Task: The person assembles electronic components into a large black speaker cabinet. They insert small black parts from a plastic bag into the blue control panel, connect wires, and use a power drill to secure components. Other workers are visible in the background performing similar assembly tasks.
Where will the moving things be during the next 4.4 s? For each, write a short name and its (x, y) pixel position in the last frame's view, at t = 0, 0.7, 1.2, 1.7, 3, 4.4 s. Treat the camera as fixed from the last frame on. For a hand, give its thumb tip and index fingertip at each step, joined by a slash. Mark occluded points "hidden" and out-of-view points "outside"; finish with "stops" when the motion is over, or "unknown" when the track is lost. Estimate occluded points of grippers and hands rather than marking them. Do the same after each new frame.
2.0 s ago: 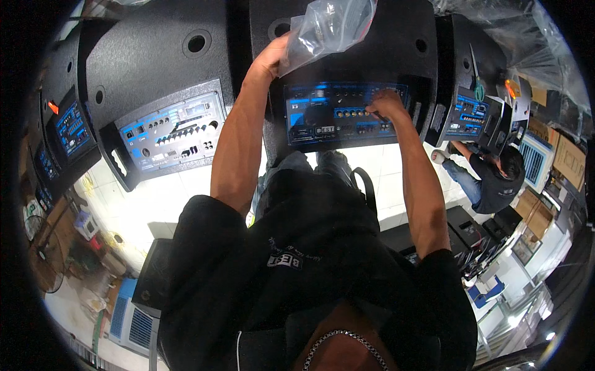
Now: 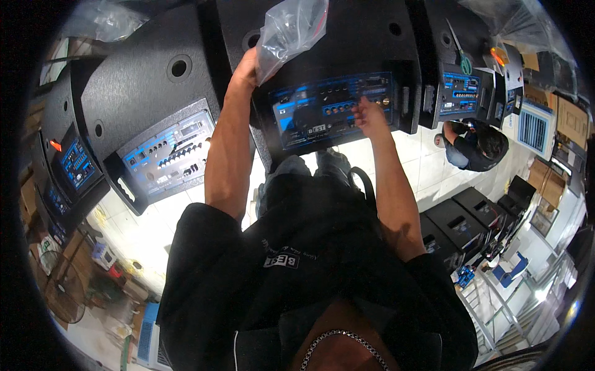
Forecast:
clear plastic bag of black parts: (291, 32) (348, 98) (428, 143) (448, 156) (450, 53) (454, 39)
thin black antenna: (359, 98) hidden hidden hidden (378, 88) (378, 88)
thin black antenna: hidden hidden hidden hidden (509, 101) (456, 84)
left hand: (267, 40)/(278, 48) (320, 90)/(327, 83) (407, 120)/(402, 112) (437, 139)/(433, 136) (441, 48)/(438, 49) (439, 26)/(437, 28)
right hand: (363, 97)/(359, 104) (391, 113)/(395, 103) (459, 179)/(453, 155) (464, 170)/(463, 161) (516, 111)/(518, 108) (469, 92)/(467, 87)

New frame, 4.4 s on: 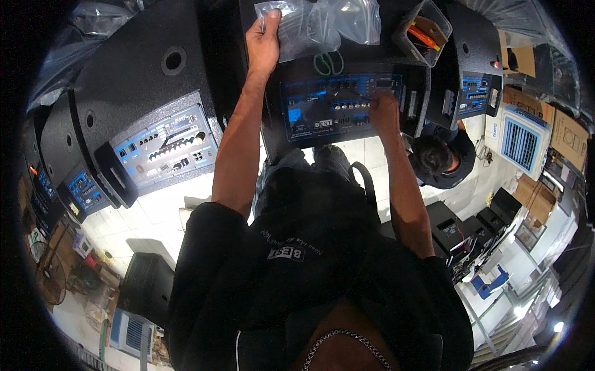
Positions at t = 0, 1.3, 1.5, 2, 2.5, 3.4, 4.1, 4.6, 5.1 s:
thin black antenna: (353, 94) (353, 94) (353, 93) (353, 93) (356, 93) (361, 90) (365, 95) stops
right hand: (377, 103)/(375, 95) (372, 104)/(379, 98) (372, 102)/(380, 97) (374, 102)/(378, 94) (373, 101)/(379, 94) (355, 91)/(359, 89) (362, 97)/(369, 103) (367, 96)/(366, 97) (364, 106)/(371, 104)

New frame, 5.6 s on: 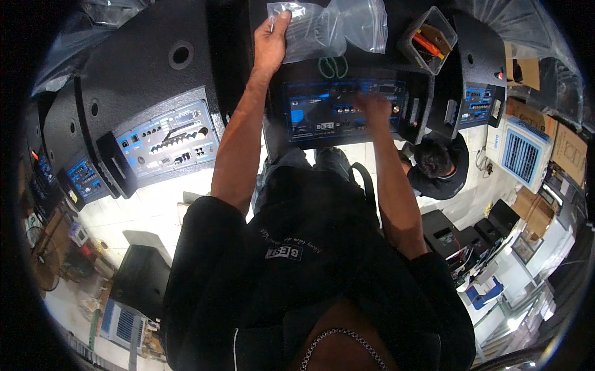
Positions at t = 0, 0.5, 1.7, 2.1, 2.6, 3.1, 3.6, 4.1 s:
clear plastic bag of black parts: (327, 30) (327, 29) (380, 115) (402, 130) (428, 158) (418, 167) (454, 104) (481, 56)
thin black antenna: hidden hidden hidden hidden hidden (452, 197) (474, 186) (479, 139)
left hand: (285, 16)/(294, 21) (285, 16)/(295, 19) (350, 81)/(351, 88) (383, 96)/(379, 104) (421, 127)/(412, 130) (425, 150)/(417, 149) (447, 102)/(444, 101) (474, 40)/(469, 42)
right hand: (364, 92)/(365, 94) (382, 102)/(379, 109) (406, 144)/(408, 141) (425, 169)/(435, 162) (441, 183)/(442, 172) (453, 203)/(456, 198) (481, 193)/(480, 191) (480, 140)/(477, 138)

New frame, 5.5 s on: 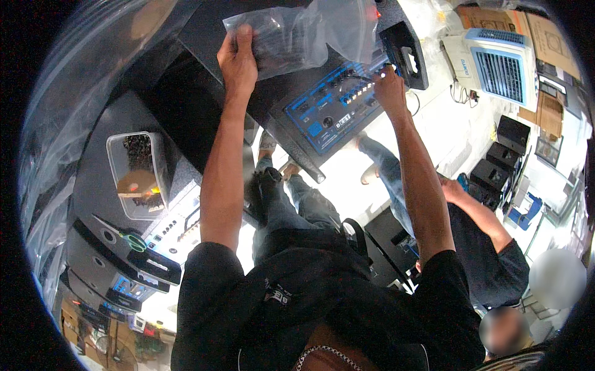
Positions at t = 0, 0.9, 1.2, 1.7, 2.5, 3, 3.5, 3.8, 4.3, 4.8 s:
right hand: (377, 78)/(381, 71) (377, 77)/(383, 70) (378, 76)/(381, 69) (379, 78)/(381, 70) (354, 69)/(362, 69) (369, 82)/(372, 79) (371, 88)/(375, 83) (366, 89)/(366, 90) (369, 73)/(371, 89) (369, 80)/(366, 87)

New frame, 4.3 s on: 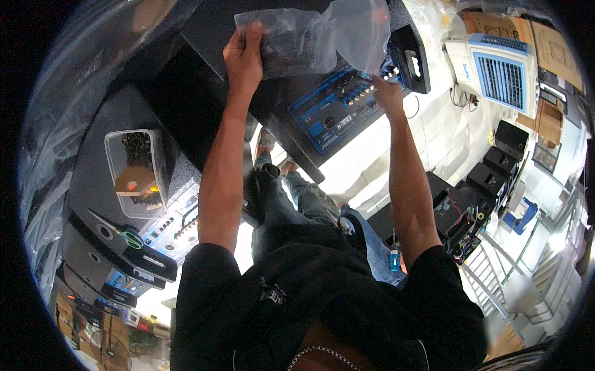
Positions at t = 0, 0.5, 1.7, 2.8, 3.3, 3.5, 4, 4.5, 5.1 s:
clear plastic bag of black parts: (314, 39) (310, 39) (373, 194) (340, 280) (342, 275) (343, 275) (342, 277) stops
left hand: (259, 27)/(264, 32) (257, 27)/(260, 30) (375, 184)/(370, 192) (339, 277)/(333, 277) stops
right hand: (372, 75)/(373, 91) (371, 82)/(368, 88) (309, 238)/(305, 235) (250, 245)/(246, 241) (250, 245)/(247, 239) (252, 246)/(248, 240) (254, 247)/(249, 242) (254, 246)/(250, 242) (250, 243)/(247, 239)

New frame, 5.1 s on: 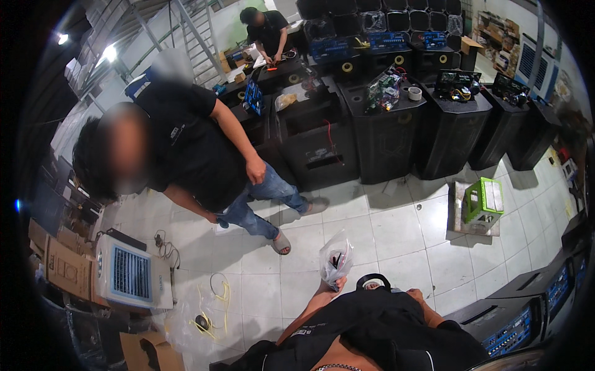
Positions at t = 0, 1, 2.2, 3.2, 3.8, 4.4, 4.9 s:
clear plastic bag of black parts: (336, 261) (338, 261) (334, 260) (413, 225) (513, 232) (566, 195) (574, 168)
left hand: (330, 265)/(335, 271) (333, 265)/(339, 269) (332, 267)/(337, 273) (412, 233)/(412, 241) (512, 224)/(512, 231) (557, 191)/(556, 199) (565, 164)/(564, 173)
right hand: (405, 293)/(406, 293) (406, 293)/(407, 293) (403, 292)/(404, 292) (425, 314)/(423, 315) (530, 254)/(528, 255) (578, 194)/(578, 195) (585, 167)/(586, 166)

